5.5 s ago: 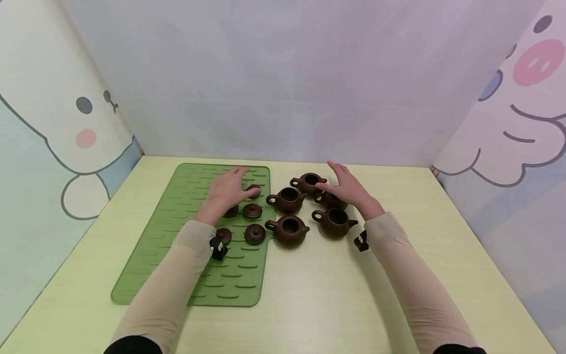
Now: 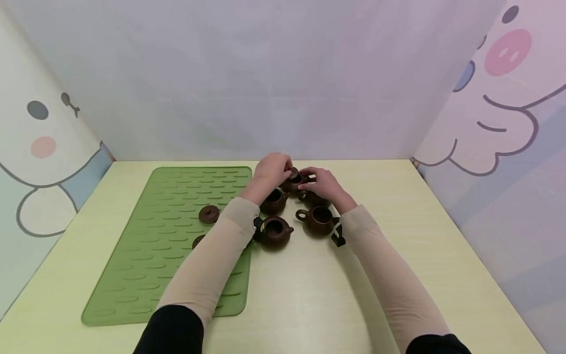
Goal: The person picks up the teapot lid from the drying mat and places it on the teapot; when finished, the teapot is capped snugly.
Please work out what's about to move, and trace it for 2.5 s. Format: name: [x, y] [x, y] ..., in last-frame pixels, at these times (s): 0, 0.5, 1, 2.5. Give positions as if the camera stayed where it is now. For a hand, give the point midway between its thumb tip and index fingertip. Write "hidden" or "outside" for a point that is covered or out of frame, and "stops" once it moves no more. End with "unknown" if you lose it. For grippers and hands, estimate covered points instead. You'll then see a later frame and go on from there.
left hand: [291, 171] [293, 173] [294, 176] [275, 177]

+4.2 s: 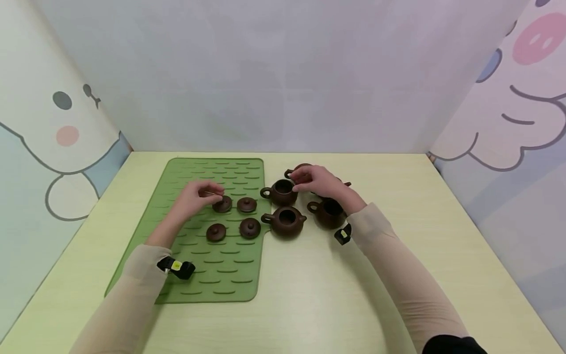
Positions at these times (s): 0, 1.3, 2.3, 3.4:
brown clay teapot lid: [222, 205] [226, 204] [245, 190] [274, 182]
left hand: [220, 194] [220, 201] [240, 186] [271, 178]

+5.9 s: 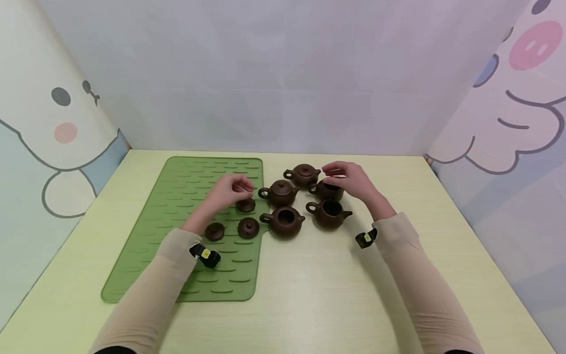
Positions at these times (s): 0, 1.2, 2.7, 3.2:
brown clay teapot lid: [246, 205] [246, 204] [252, 190] [268, 182]
left hand: [251, 192] [243, 200] [249, 186] [267, 178]
right hand: [325, 175] [337, 182] [335, 187] [335, 187]

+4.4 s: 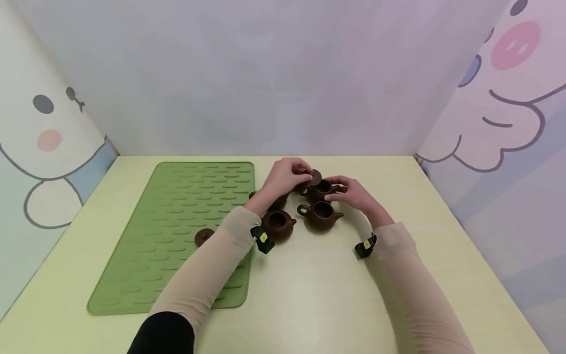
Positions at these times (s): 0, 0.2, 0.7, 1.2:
brown clay teapot lid: [312, 178] [318, 181] [323, 184] [323, 186]
left hand: [314, 174] [320, 177] [325, 181] [324, 182]

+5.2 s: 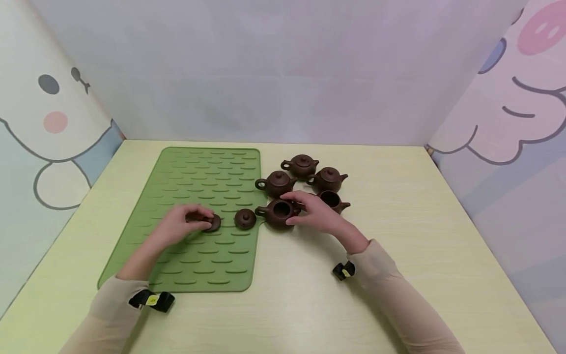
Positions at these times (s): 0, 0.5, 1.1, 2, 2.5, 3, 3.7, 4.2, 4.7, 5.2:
brown clay teapot lid: [211, 222] [219, 217] [241, 211] [273, 205] [280, 208] stops
left hand: [210, 222] [217, 216] [239, 210] [273, 205] [280, 207] [282, 208] [278, 206] [265, 204] [255, 207] [250, 212]

